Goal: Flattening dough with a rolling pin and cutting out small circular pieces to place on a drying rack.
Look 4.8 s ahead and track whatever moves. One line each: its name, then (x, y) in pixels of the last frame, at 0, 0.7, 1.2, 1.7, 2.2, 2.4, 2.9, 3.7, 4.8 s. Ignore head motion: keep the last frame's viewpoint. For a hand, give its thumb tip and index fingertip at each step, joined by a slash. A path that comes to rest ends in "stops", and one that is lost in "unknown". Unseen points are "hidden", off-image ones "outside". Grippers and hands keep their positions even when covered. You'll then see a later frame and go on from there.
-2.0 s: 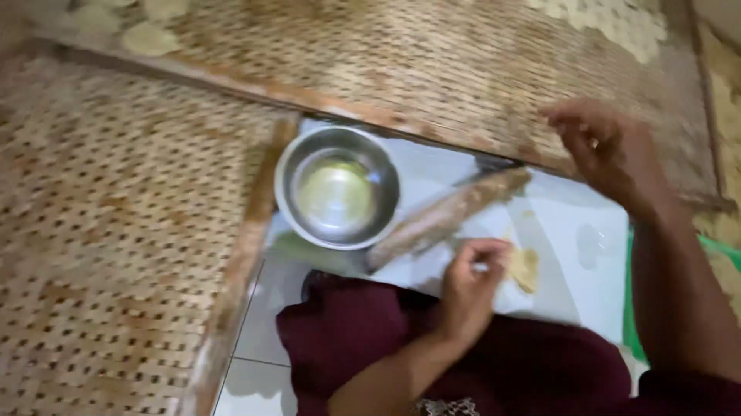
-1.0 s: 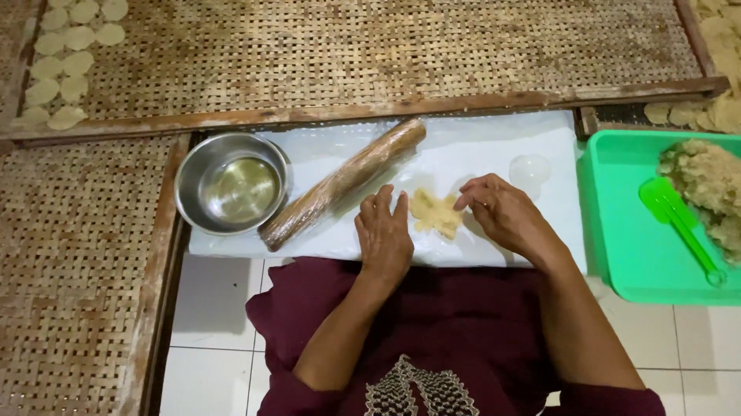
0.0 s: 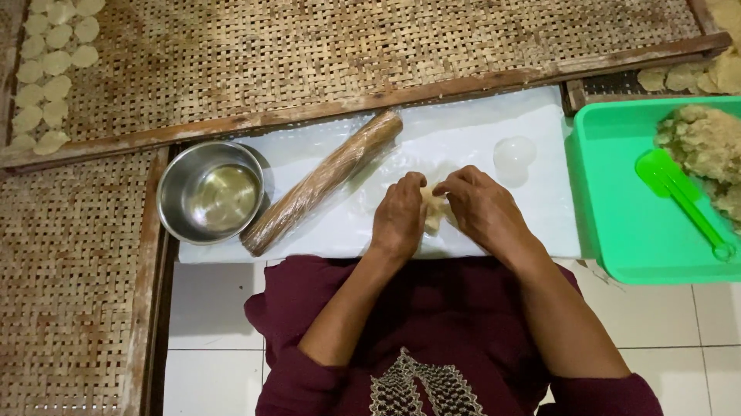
plastic-wrapped wooden rolling pin: (322, 183) (322, 183) (322, 183) (321, 187) (391, 200) (406, 201) (407, 170) (406, 194) (416, 190)
small translucent plastic cutter cup: (514, 154) (514, 154) (514, 154) (537, 131) (544, 126) stops
left hand: (424, 206)/(421, 180) (415, 203)/(413, 168) (403, 198)/(409, 182) (324, 188)/(323, 148) (416, 213)/(416, 167) (422, 197)/(412, 171) (413, 135)/(409, 85) (405, 203)/(404, 163) (400, 167)/(409, 127)
right hand: (449, 198)/(438, 189) (455, 212)/(429, 190) (478, 219)/(453, 201) (536, 160)/(517, 142) (455, 211)/(440, 171) (459, 231)/(459, 191) (451, 147)/(447, 113) (465, 206)/(456, 162) (470, 162)/(462, 132)

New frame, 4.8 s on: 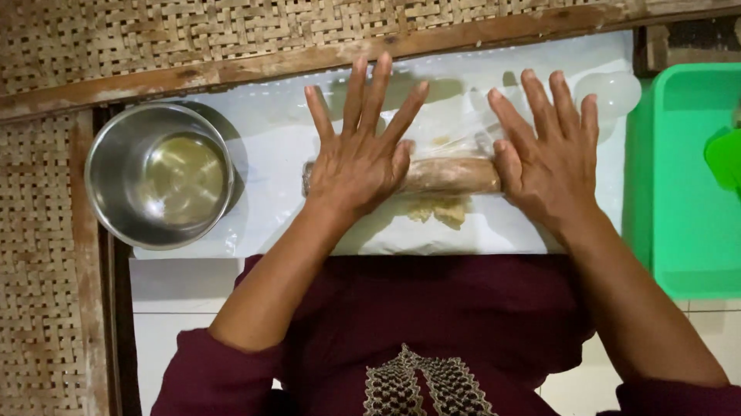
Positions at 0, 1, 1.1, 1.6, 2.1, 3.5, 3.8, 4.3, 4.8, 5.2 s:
plastic-wrapped wooden rolling pin: (426, 177) (416, 167) (417, 170) (414, 188) (417, 163) (407, 188) (410, 192) (416, 133) (409, 188) (409, 183)
left hand: (406, 141)/(423, 84) (401, 136)/(409, 76) (402, 142)/(409, 86) (407, 177)/(399, 126) (406, 116)/(400, 66) (404, 174)/(377, 126) (406, 178)/(381, 130) (399, 77)/(392, 38) (419, 172)/(394, 121) (388, 191)/(407, 175)
right hand: (501, 142)/(496, 96) (502, 135)/(489, 85) (504, 140)/(493, 91) (505, 170)/(515, 120) (503, 113)/(500, 58) (496, 176)/(506, 127) (499, 174)/(512, 126) (481, 65)/(493, 18) (479, 161)/(495, 110) (485, 186)/(502, 148)

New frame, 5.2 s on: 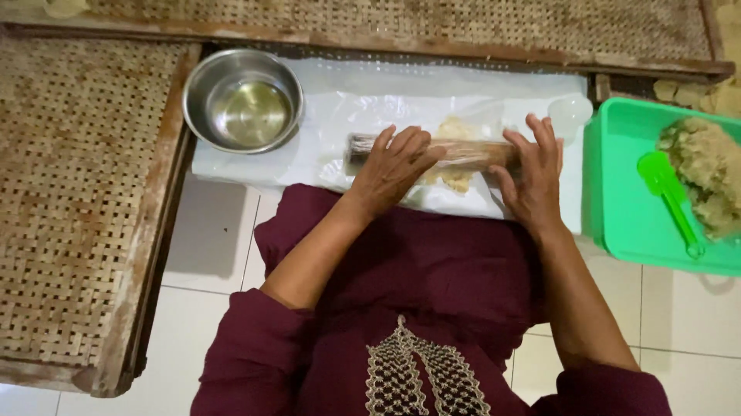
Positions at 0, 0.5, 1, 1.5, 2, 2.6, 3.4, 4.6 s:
plastic-wrapped wooden rolling pin: (440, 153) (445, 127) (425, 102) (369, 120) (413, 127) (426, 141) (428, 132) (355, 126)
small translucent plastic cutter cup: (570, 113) (570, 113) (562, 116) (544, 135) (560, 141) (561, 133) (561, 133) (574, 134)
left hand: (419, 164)/(440, 145) (431, 125)/(448, 110) (405, 119)/(430, 87) (359, 135)/(368, 92) (399, 158)/(406, 110) (442, 150)/(444, 103) (442, 114)/(441, 65) (346, 140)/(347, 106)
right hand: (492, 169)/(508, 135) (514, 121)/(521, 109) (557, 126)/(561, 97) (540, 147)/(538, 116) (551, 157)/(553, 123) (487, 117)/(482, 95) (492, 116)/(491, 79) (571, 151)/(584, 109)

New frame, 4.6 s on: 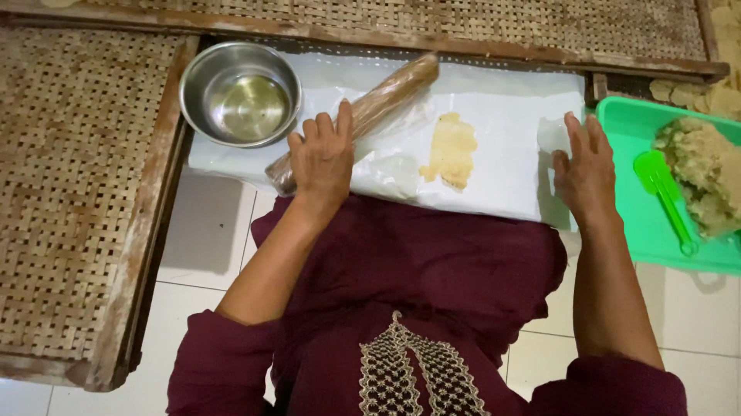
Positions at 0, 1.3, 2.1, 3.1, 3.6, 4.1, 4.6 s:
plastic-wrapped wooden rolling pin: (353, 121) (327, 123) stops
small translucent plastic cutter cup: (559, 139) (434, 133) stops
left hand: (343, 135)/(346, 102) (380, 142)/(399, 114) (391, 152)/(409, 130) (394, 150)/(408, 131) (396, 151)/(411, 133) stops
right hand: (556, 155)/(569, 116) (446, 153)/(429, 120) (437, 153)/(430, 119) (446, 150)/(433, 116) (439, 151)/(434, 113) (440, 144)/(435, 104) (452, 146)/(430, 116)

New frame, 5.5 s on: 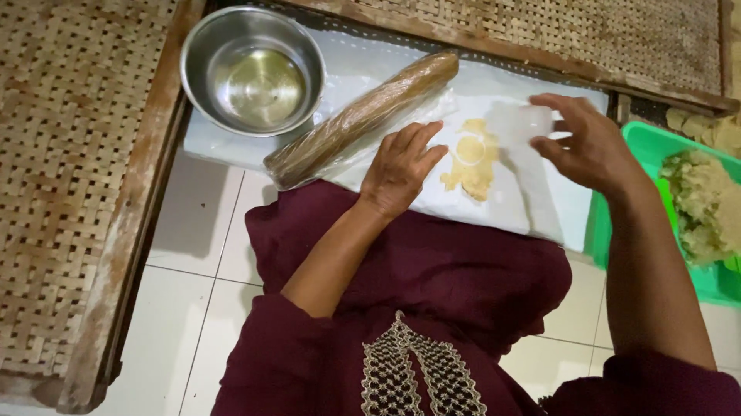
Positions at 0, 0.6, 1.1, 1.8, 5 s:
small translucent plastic cutter cup: (530, 122) (568, 152) stops
small round dough disc: (469, 150) (466, 148) (481, 114) (505, 57) hidden
right hand: (532, 146)/(532, 104) (476, 166)/(479, 151) (475, 149)/(478, 144) (528, 37)/(519, 52) outside

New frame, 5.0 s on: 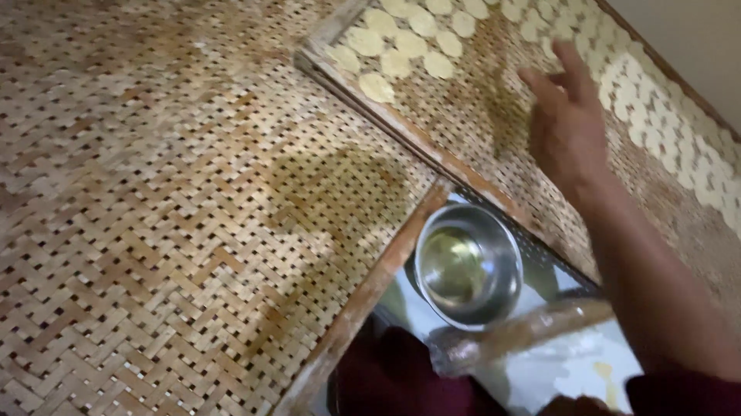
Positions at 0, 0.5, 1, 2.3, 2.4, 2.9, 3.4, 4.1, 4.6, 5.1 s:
plastic-wrapped wooden rolling pin: (523, 334) (523, 334) (523, 334) (523, 334) (523, 334) (523, 334) (523, 334) (504, 397) outside outside
small piece of yellow dough: (606, 381) (606, 381) outside outside outside outside outside stops
right hand: (545, 100)/(518, 72) (724, 396)/(701, 382) (601, 412)/(598, 399) outside outside outside outside (591, 413)/(583, 377) outside outside/(612, 383)

